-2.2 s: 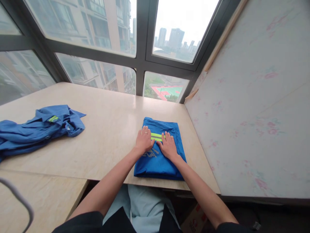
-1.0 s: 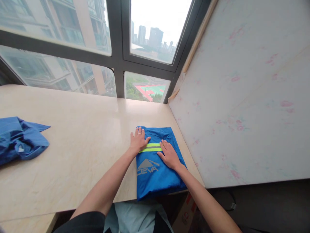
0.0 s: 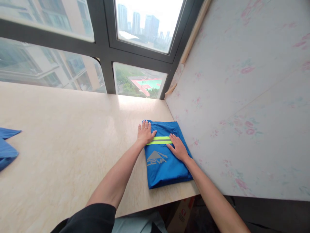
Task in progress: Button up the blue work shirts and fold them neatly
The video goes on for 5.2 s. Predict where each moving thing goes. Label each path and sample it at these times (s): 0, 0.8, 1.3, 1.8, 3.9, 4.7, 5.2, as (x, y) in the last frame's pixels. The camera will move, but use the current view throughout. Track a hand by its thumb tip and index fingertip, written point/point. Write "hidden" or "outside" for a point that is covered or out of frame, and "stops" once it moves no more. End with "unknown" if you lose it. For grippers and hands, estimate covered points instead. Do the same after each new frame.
bright blue CEVA shirt with neon stripes: (165, 151) (162, 159) stops
slate blue button-up work shirt: (7, 148) (7, 148) (7, 148) outside (134, 172) (119, 176) (113, 154)
left hand: (156, 130)/(150, 123) (133, 137)/(137, 134) (87, 172)/(95, 166) outside unknown
right hand: (167, 145)/(168, 135) (168, 144)/(168, 136) (107, 163)/(106, 158) (96, 165)/(95, 163) (165, 134)/(167, 134) (193, 129)/(187, 122) (166, 148)/(166, 142)

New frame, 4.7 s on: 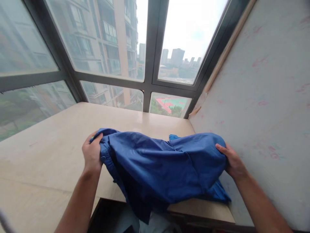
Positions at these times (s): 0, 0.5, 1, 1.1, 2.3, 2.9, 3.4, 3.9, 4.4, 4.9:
slate blue button-up work shirt: (160, 166) (154, 154) (151, 162) (150, 163) (140, 159) (139, 159) (136, 153) (139, 160) (140, 159) (141, 158)
left hand: (104, 134)/(102, 131) (124, 131)/(122, 128) (119, 159)/(114, 153) (113, 162)/(107, 156) (106, 168)/(104, 165) (122, 161)/(117, 165) (79, 160)/(77, 163) (106, 169)/(97, 160) (131, 169)/(131, 164) (133, 138)/(133, 140)
right hand: (214, 144)/(210, 139) (191, 157)/(191, 154) (191, 161)/(193, 154) (189, 160)/(191, 153) (178, 159)/(179, 153) (161, 167)/(163, 162) (183, 150)/(186, 152) (196, 156)/(189, 152) (182, 161)/(182, 157) (198, 162)/(200, 149)

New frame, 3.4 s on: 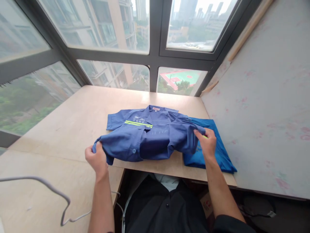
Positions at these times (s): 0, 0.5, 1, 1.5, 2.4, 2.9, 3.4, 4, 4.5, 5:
slate blue button-up work shirt: (149, 135) (153, 141) (152, 139) (154, 138) (155, 140) (156, 135) (156, 137) (157, 136) (157, 133) (156, 143)
left hand: (100, 142)/(99, 144) (125, 149)/(115, 141) (145, 147)/(144, 143) (144, 121)/(144, 123) (139, 155)/(143, 154) (145, 159)/(148, 158) (158, 158)/(152, 159) (163, 151)/(161, 139) (122, 163)/(123, 154) (112, 176)/(118, 179)
right hand: (196, 130)/(198, 132) (210, 137)/(201, 133) (195, 141)/(194, 137) (212, 142)/(214, 129) (193, 147)/(193, 150) (203, 141)/(201, 142) (200, 144)/(198, 136) (209, 153)/(207, 150) (226, 138)/(224, 137) (224, 138)/(218, 140)

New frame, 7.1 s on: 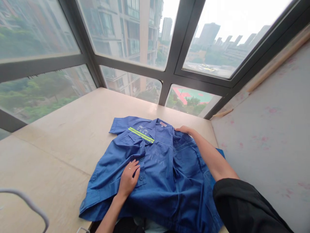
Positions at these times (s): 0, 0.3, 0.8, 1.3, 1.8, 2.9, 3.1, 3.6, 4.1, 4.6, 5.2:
slate blue button-up work shirt: (156, 172) (155, 171) (160, 170) (159, 162) (158, 161) (153, 167) (153, 167) (154, 162) (154, 161) (155, 149) (145, 152)
left hand: (139, 169)/(142, 166) (139, 153)/(138, 161) (156, 126)/(154, 123) (147, 115)/(147, 116) (149, 110)/(148, 107) (139, 180)/(142, 169) (144, 179)/(147, 171) (149, 179)/(147, 165) (150, 168)/(148, 156) (149, 153)/(149, 147) (143, 165)/(142, 166)

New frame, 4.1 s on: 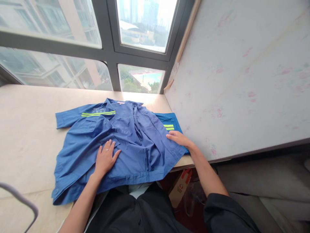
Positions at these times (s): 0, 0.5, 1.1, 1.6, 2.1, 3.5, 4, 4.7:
slate blue button-up work shirt: (121, 144) (119, 133) (110, 141) (109, 141) (109, 140) (108, 139) (108, 140) (108, 141)
left hand: (119, 151)/(115, 142) (113, 139)/(113, 135) (108, 150)/(108, 152) (111, 150)/(112, 150) (111, 147)/(113, 148) (120, 173)/(116, 160) (120, 166)/(116, 154) (119, 168)/(118, 158)
right hand: (166, 135)/(171, 138) (164, 118)/(164, 118) (129, 161)/(125, 155) (116, 163)/(115, 149) (134, 133)/(133, 127) (137, 159)/(134, 150) (137, 121)/(136, 118) (136, 109)/(136, 107)

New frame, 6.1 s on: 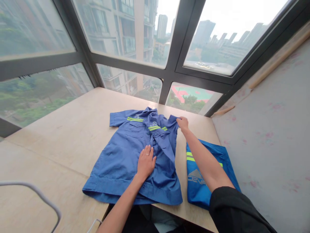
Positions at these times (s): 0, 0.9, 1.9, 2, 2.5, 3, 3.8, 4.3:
left hand: (155, 157)/(153, 147) (155, 160)/(154, 163) (155, 159)/(155, 164) (154, 159)/(154, 166) (149, 155)/(146, 165) (147, 176)/(143, 176) (156, 175)/(156, 163) (155, 173)/(156, 165)
right hand: (177, 122)/(177, 122) (162, 127)/(159, 121) unknown

